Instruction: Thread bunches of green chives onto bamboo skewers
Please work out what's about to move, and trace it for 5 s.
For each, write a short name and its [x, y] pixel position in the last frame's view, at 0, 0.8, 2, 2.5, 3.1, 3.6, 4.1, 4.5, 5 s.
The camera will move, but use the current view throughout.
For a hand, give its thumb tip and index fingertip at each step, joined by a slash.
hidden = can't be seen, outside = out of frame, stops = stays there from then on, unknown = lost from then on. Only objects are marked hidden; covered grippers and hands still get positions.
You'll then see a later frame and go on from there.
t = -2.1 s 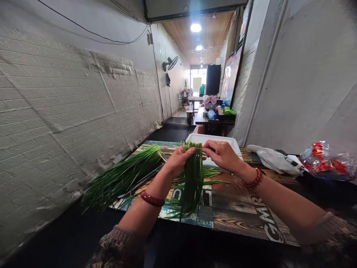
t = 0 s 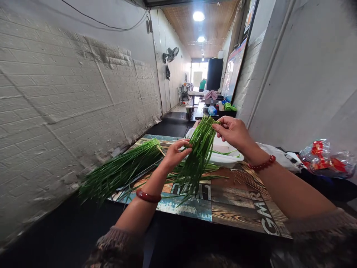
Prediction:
green chives on a bamboo skewer: [199, 151] [193, 154] [205, 183] [203, 182] [214, 186] [208, 182] [211, 176] [214, 177] [214, 175]
left hand: [192, 150]/[192, 146] [189, 154]/[186, 138] [197, 188]/[199, 181] [188, 166]/[188, 163] [223, 177]/[221, 175] [215, 163]/[216, 163] [219, 160]/[219, 162] stops
right hand: [211, 125]/[214, 129] [205, 127]/[209, 131] [227, 178]/[228, 182] [230, 182]/[231, 186] [231, 180]/[231, 187] [229, 173]/[226, 175] [224, 165]/[221, 165] stops

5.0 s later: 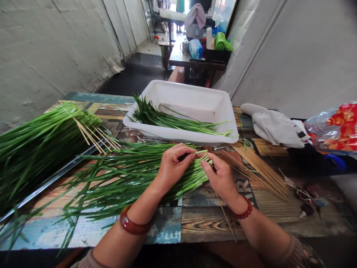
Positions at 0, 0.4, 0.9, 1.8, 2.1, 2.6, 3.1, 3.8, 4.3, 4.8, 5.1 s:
green chives on a bamboo skewer: [183, 183] [184, 182] [184, 183] [185, 183] [184, 183] [177, 187] stops
left hand: [195, 154]/[198, 155] [196, 155]/[198, 156] [194, 155]/[196, 157] [197, 160]/[198, 164] [197, 159]/[200, 161] [191, 156]/[192, 160] [179, 151]/[181, 153] [182, 152]/[182, 153] [182, 156]/[182, 154] [182, 154]/[183, 156] [184, 155]/[186, 151]

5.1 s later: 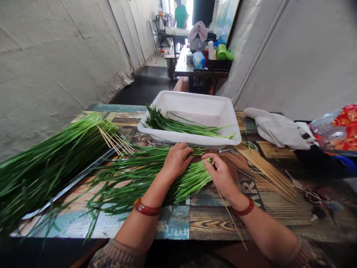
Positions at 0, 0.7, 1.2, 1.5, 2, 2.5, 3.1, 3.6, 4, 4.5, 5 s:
green chives on a bamboo skewer: [183, 184] [186, 183] [187, 184] [187, 183] [187, 184] [187, 184] [187, 184] [190, 185] [189, 183] [176, 174] [151, 184]
left hand: [191, 157]/[193, 153] [197, 155]/[198, 156] [201, 157]/[201, 160] [201, 157]/[201, 161] [201, 157]/[200, 161] [201, 157]/[201, 162] [200, 158]/[201, 162] [201, 160]/[203, 165] [203, 164]/[199, 168] [192, 151]/[189, 154] [168, 149]/[174, 145]
right hand: [205, 161]/[203, 158] [206, 162]/[204, 159] [206, 163]/[204, 160] [206, 162]/[203, 160] [205, 163]/[203, 160] [205, 162]/[203, 160] [205, 163]/[206, 152] [206, 161]/[206, 158] [216, 155]/[208, 152] [204, 163]/[202, 162] [199, 147]/[194, 153]

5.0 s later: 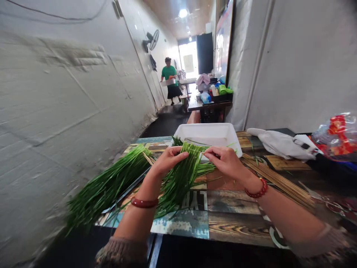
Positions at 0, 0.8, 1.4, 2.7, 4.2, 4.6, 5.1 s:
green chives on a bamboo skewer: [182, 175] [160, 200] [163, 203] [186, 192] [179, 184] [167, 183] [146, 181]
left hand: [189, 155]/[192, 155] [169, 164]/[180, 164] [178, 169]/[179, 162] [183, 162]/[186, 165] [182, 173]/[183, 153] [177, 171]/[178, 164] [155, 172]/[156, 165]
right hand: [206, 154]/[204, 158] [182, 160]/[185, 167] [188, 163]/[190, 167] [208, 161]/[208, 168] [183, 157]/[182, 155] [192, 160]/[188, 158] [190, 154]/[183, 149]

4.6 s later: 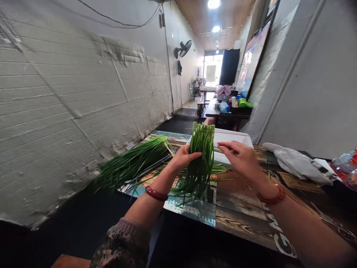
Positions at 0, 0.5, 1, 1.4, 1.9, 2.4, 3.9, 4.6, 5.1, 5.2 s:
green chives on a bamboo skewer: [201, 158] [188, 151] [171, 158] [142, 152] [140, 152] [143, 154] [142, 151] stops
white plastic tub: [228, 144] [228, 144] [228, 144] [228, 144] [228, 144] [228, 144] [223, 140] [221, 141] [220, 144] [223, 146]
bunch of loose green chives: [202, 139] [202, 139] [202, 139] [202, 139] [202, 139] [202, 139] [202, 139] [213, 149] [212, 152] [213, 153]
left hand: [204, 155]/[203, 151] [189, 150]/[188, 147] [169, 181]/[177, 167] [137, 158]/[143, 153] [152, 156]/[147, 144] [152, 157]/[148, 145] [210, 166]/[211, 166] stops
right hand: [220, 148]/[216, 146] [222, 141]/[214, 138] [198, 136]/[194, 135] [172, 141]/[170, 142] [165, 153]/[163, 149] [190, 163]/[188, 160] [245, 176]/[240, 172] [225, 164]/[226, 152] [226, 168]/[226, 168] [225, 169]/[224, 168]

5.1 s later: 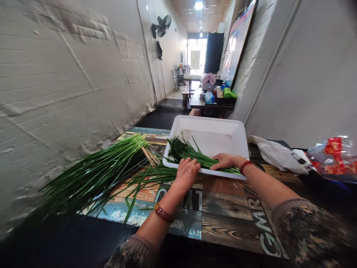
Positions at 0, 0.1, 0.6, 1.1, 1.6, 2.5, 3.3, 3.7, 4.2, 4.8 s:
white plastic tub: [206, 145] [210, 147] [208, 145] [207, 143] [200, 143] [206, 144] [204, 140] stops
bunch of loose green chives: [196, 156] [199, 158] [199, 155] [202, 131] [201, 121] [176, 176] [174, 179] [177, 176] [175, 173] [175, 174]
left hand: [199, 169]/[197, 171] [199, 170]/[198, 172] [198, 169]/[198, 172] [197, 166]/[197, 168] [198, 158]/[200, 152] [200, 192]/[203, 171] [198, 189]/[202, 174] [197, 188]/[202, 174] [198, 175]/[201, 163] [197, 179]/[197, 167]
right hand: [213, 170]/[213, 168] [212, 171]/[211, 168] [215, 168]/[215, 166] [217, 148]/[217, 147] [222, 149]/[220, 145] [212, 179]/[209, 171] [219, 167]/[217, 167] [217, 160]/[218, 159] [237, 171]/[232, 165] [216, 185]/[211, 171]

